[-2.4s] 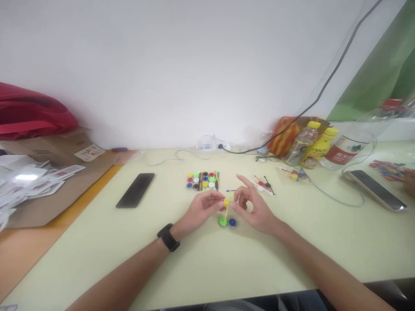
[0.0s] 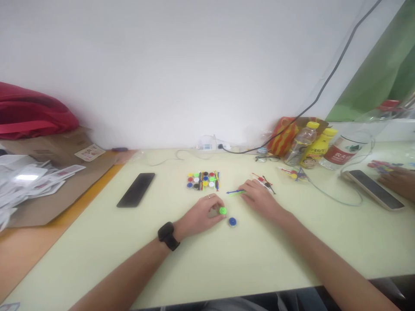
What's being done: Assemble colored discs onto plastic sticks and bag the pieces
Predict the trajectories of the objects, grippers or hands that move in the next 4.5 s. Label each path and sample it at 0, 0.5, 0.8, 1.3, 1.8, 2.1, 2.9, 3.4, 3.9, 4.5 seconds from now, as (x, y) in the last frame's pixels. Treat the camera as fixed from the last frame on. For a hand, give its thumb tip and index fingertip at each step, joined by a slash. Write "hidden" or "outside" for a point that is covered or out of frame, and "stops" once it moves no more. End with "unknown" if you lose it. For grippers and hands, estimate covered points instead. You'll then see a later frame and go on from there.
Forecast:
green plastic disc: (222, 211) (218, 197) (220, 196) (223, 200) (222, 201) (222, 202) (225, 202) (224, 199) (224, 201) (227, 202)
green arrow stick: (236, 193) (236, 191) (237, 190) (221, 198) (220, 202) (220, 203) (226, 205) (225, 202) stops
left hand: (225, 217)/(224, 212) (224, 205)/(222, 197) (225, 205)/(223, 196) (228, 206)/(229, 198) (227, 204)/(229, 202) (227, 205)/(226, 203) (225, 204)/(224, 202) (224, 202)/(222, 199) (224, 202)/(223, 199) (228, 209)/(225, 202)
right hand: (244, 194)/(239, 194) (243, 192)/(242, 194) (238, 192)/(239, 194) (231, 199)/(226, 198) (231, 204)/(227, 209) (231, 204)/(227, 205) (235, 195)/(232, 185) (235, 196)/(243, 212) (238, 194)/(253, 210) (228, 206)/(232, 204)

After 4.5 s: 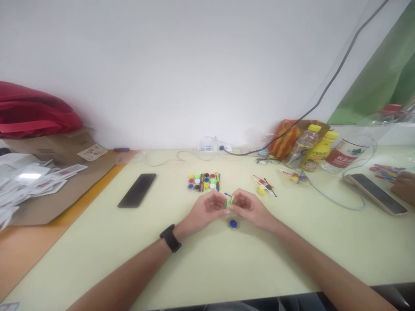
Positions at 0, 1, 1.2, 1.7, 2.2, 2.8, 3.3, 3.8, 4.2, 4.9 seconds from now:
green plastic disc: (228, 204) (226, 199) (225, 198) (219, 191) (217, 190) (221, 196) (227, 203) (249, 190) stops
green arrow stick: (230, 204) (228, 203) (227, 200) (220, 191) (219, 190) (222, 196) (227, 204) (249, 189) (253, 190) (253, 189)
blue plastic disc: (233, 224) (233, 224) (233, 224) (233, 224) (233, 224) (233, 224) (233, 224) (233, 224) (228, 218) (222, 203)
left hand: (230, 211)/(227, 204) (226, 204)/(222, 200) (225, 203)/(222, 199) (217, 191)/(218, 190) (215, 190)/(218, 193) (219, 195)/(220, 198) (225, 202)/(226, 202) (235, 229)/(236, 214) (232, 226)/(230, 219) (228, 212)/(226, 203)
right hand: (229, 208)/(234, 206) (240, 193)/(242, 204) (237, 196)/(241, 204) (240, 200)/(236, 202) (241, 201)/(241, 204) (236, 201)/(236, 205) (236, 204)/(229, 204) (255, 191)/(254, 195) (263, 192)/(260, 190) (260, 179)/(262, 184)

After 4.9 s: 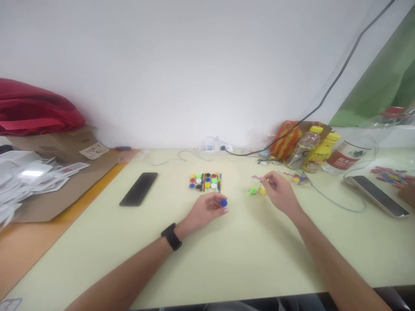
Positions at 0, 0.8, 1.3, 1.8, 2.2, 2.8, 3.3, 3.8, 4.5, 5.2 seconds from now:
blue plastic disc: (224, 203) (225, 203) (225, 204) (223, 204) (227, 209) (228, 205) (228, 204) (225, 201) (223, 194) (221, 193)
blue arrow stick: hidden (221, 206) (221, 207) (221, 205) (225, 212) (229, 206) (230, 205) (228, 201) (224, 194) (222, 193)
left hand: (230, 211)/(227, 203) (231, 209)/(231, 204) (231, 209)/(230, 207) (229, 208)/(225, 208) (229, 208)/(228, 211) (227, 206)/(226, 203) (228, 205)/(226, 203) (225, 199)/(225, 200) (220, 196)/(222, 190) (218, 193)/(221, 189)
right hand: (261, 179)/(264, 184) (231, 207)/(229, 203) (232, 209)/(231, 205) (232, 210)/(238, 217) (234, 204)/(238, 210) (236, 204)/(242, 177) (238, 205)/(249, 217) (244, 193)/(249, 200) stops

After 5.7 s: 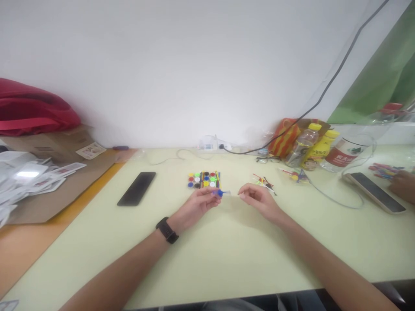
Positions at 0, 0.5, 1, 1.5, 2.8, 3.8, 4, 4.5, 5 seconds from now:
yellow arrow spinner: (261, 190) (261, 190) (261, 190) (261, 190) (261, 190) (256, 196) (252, 200) (243, 215) (242, 217)
green plastic disc: (252, 189) (252, 189) (252, 189) (252, 189) (252, 189) (246, 194) (243, 200) (233, 225) (234, 224)
green arrow stick: (253, 187) (253, 187) (253, 187) (253, 187) (253, 187) (246, 198) (244, 207) (234, 225) (233, 223)
blue plastic disc: (220, 194) (223, 200) (220, 199) (218, 201) (217, 200) (218, 200) (217, 200) (219, 197) (222, 208)
blue arrow stick: (221, 193) (225, 201) (221, 199) (219, 202) (218, 201) (219, 200) (218, 201) (221, 193) (224, 206)
red arrow spinner: (261, 180) (261, 180) (261, 180) (261, 180) (261, 180) (246, 182) (236, 190) (228, 210) (228, 209)
white arrow spinner: (260, 184) (260, 184) (260, 184) (260, 184) (260, 184) (249, 191) (241, 196) (234, 215) (234, 215)
black arrow spinner: (269, 186) (269, 186) (269, 186) (269, 186) (269, 186) hidden hidden (236, 208) (236, 209)
left hand: (217, 194)/(220, 192) (221, 200)/(221, 201) (221, 198)/(220, 199) (219, 195)/(223, 199) (219, 192)/(218, 201) (217, 191)/(219, 198) (212, 185)/(219, 196) (223, 200)/(225, 195) (233, 228)/(235, 200)
right hand: (240, 195)/(240, 198) (241, 195)/(240, 199) (238, 197)/(238, 199) (231, 209)/(235, 178) (229, 208)/(241, 215) (245, 197)/(240, 188) (243, 204)/(234, 195) (235, 226)/(224, 202) (244, 240)/(231, 192)

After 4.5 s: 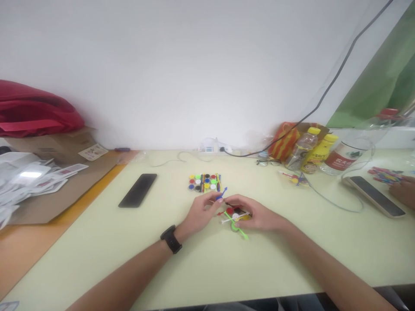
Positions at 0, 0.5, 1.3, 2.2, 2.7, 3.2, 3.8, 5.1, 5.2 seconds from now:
green plastic disc: (235, 226) (236, 225) (222, 219) (219, 218) (219, 220) (220, 219) hidden (219, 220) (219, 220)
green arrow stick: (236, 226) (235, 224) (224, 219) (221, 218) (221, 218) (222, 218) hidden (218, 219) (218, 219)
blue plastic disc: (220, 199) (223, 209) (217, 214) (216, 214) hidden hidden hidden hidden (208, 213)
blue arrow stick: (222, 195) (225, 208) (222, 212) (220, 211) hidden hidden (198, 209) (215, 211) (215, 211)
black arrow spinner: (237, 210) (238, 210) (240, 211) (242, 211) (241, 211) (248, 208) (250, 210) (248, 214) (248, 214)
left hand: (224, 201)/(226, 197) (235, 230)/(236, 202) (228, 223)/(237, 212) (227, 222)/(233, 213) (229, 220)/(233, 219) (230, 223)/(235, 215) (232, 222)/(237, 222) (218, 209)/(219, 205) (215, 203)/(216, 204)
right hand: (236, 228)/(225, 204) (245, 242)/(232, 194) (240, 224)/(228, 208) (242, 223)/(238, 211) (245, 211)/(240, 210) (254, 210)/(242, 206) (254, 212)/(246, 211) (244, 224)/(238, 212) (243, 223)/(238, 212)

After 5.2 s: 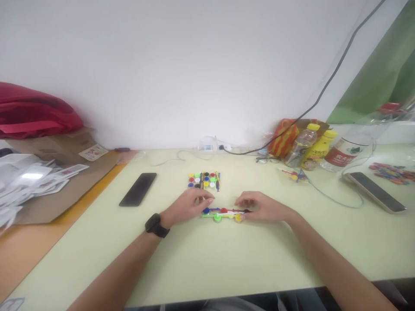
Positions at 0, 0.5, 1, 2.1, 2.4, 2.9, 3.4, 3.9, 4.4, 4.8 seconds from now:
clear plastic bag: hidden hidden hidden hidden hidden (255, 138) (255, 138) (253, 141) (256, 162) (245, 165)
left hand: (213, 201)/(215, 202) (211, 207)/(211, 204) (205, 204)/(213, 202) (219, 220)/(218, 209) (218, 220)/(220, 210) (219, 211)/(222, 202) (217, 202)/(218, 203) (213, 198)/(216, 199) (212, 164)/(215, 157) (221, 153)/(221, 156)
right hand: (241, 220)/(236, 209) (242, 218)/(237, 209) (241, 217)/(237, 209) (241, 218)/(237, 210) (241, 222)/(236, 213) (242, 194)/(239, 191) (254, 150)/(258, 145) (262, 139)/(261, 141) (257, 138)/(261, 147) (246, 140)/(250, 147)

